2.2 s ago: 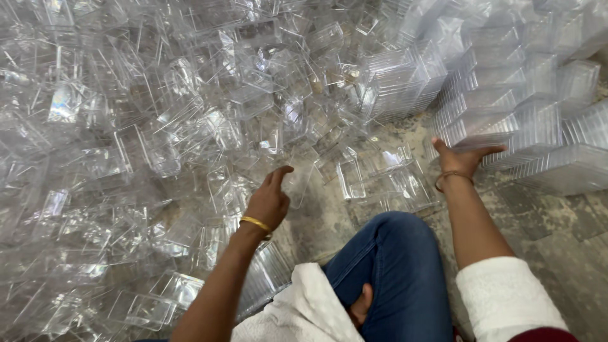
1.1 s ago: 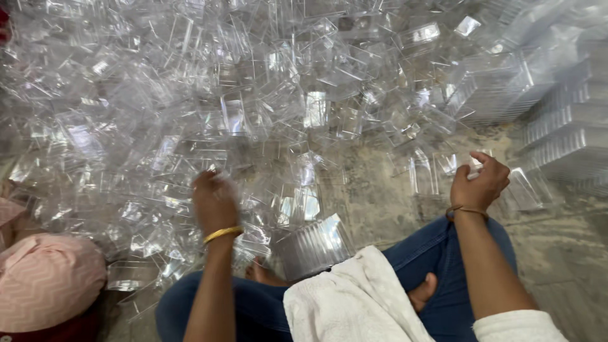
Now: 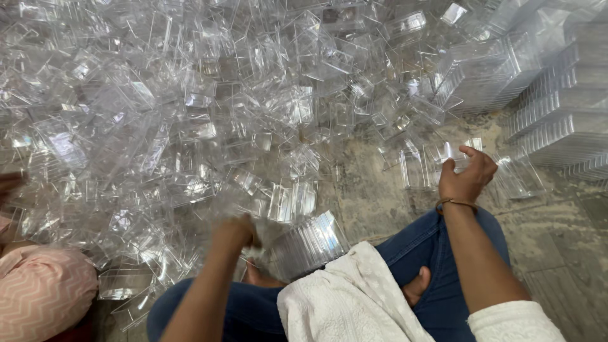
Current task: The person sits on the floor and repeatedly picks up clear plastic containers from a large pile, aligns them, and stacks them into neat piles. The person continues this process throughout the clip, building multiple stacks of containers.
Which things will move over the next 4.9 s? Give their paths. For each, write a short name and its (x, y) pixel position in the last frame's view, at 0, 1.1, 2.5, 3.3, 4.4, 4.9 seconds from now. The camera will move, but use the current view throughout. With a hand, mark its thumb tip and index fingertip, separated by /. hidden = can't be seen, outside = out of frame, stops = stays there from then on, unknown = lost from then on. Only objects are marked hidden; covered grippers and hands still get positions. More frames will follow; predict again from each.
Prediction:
stack of clear plastic containers: hidden (428, 145) (361, 204) (367, 219) (351, 263) (454, 213)
left hand: (266, 240)/(243, 205) (237, 144)/(241, 136) (327, 195)/(329, 202) (241, 161)/(236, 142) (351, 232)/(351, 216) (366, 196)/(368, 190)
right hand: (448, 153)/(463, 138) (416, 168)/(449, 134) (371, 208)/(381, 157) (379, 210)/(378, 176) (362, 267)/(352, 211) (464, 223)/(493, 171)

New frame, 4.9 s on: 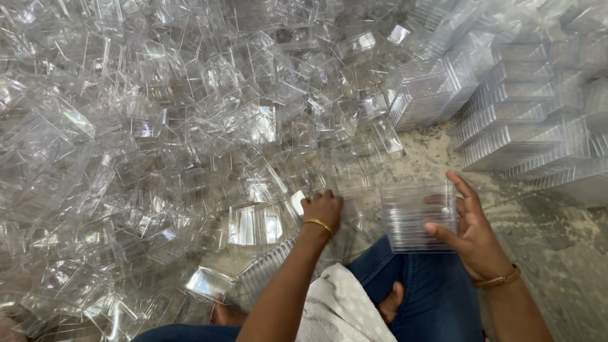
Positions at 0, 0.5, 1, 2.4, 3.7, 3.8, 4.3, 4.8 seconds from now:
stack of clear plastic containers: (418, 219) (370, 238) (362, 230) (367, 222) (375, 223) (368, 222) (351, 222) (346, 240)
left hand: (335, 209)/(336, 202) (340, 175)/(330, 180) (337, 185)/(335, 182) (304, 182)/(310, 177) (311, 163)/(316, 157) (312, 171)/(316, 165) (298, 188)/(303, 180) (304, 209)/(308, 202)
right hand: (427, 227)/(447, 176) (385, 245)/(388, 191) (372, 236)/(376, 181) (383, 223)/(379, 175) (383, 213)/(375, 169) (374, 213)/(370, 165) (365, 224)/(356, 170) (357, 237)/(345, 188)

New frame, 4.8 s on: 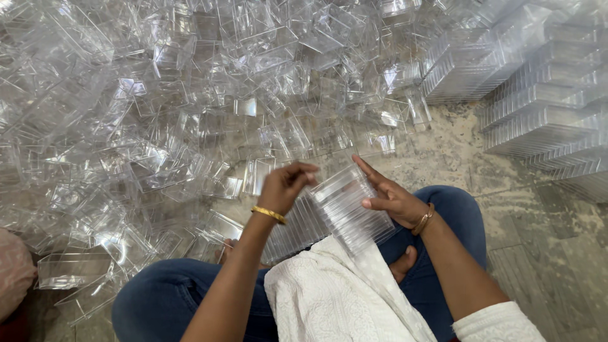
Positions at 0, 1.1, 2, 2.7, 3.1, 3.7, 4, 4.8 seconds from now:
stack of clear plastic containers: (351, 209) (498, 123) (498, 123) (506, 115) (327, 195) (320, 203) (289, 171) (310, 194)
left hand: (312, 175)/(317, 168) (276, 193)/(258, 162) (259, 149)/(234, 113) (286, 155)/(288, 135) (312, 183)/(320, 166) (305, 186)/(319, 155) (268, 159)/(268, 124) (299, 159)/(298, 144)
right hand: (363, 207)/(355, 159) (510, 150)/(469, 145) (473, 149)/(509, 157) (482, 141)/(520, 139) (354, 176)/(353, 142) (382, 177)/(377, 179) (368, 213)/(364, 198) (391, 181)/(394, 164)

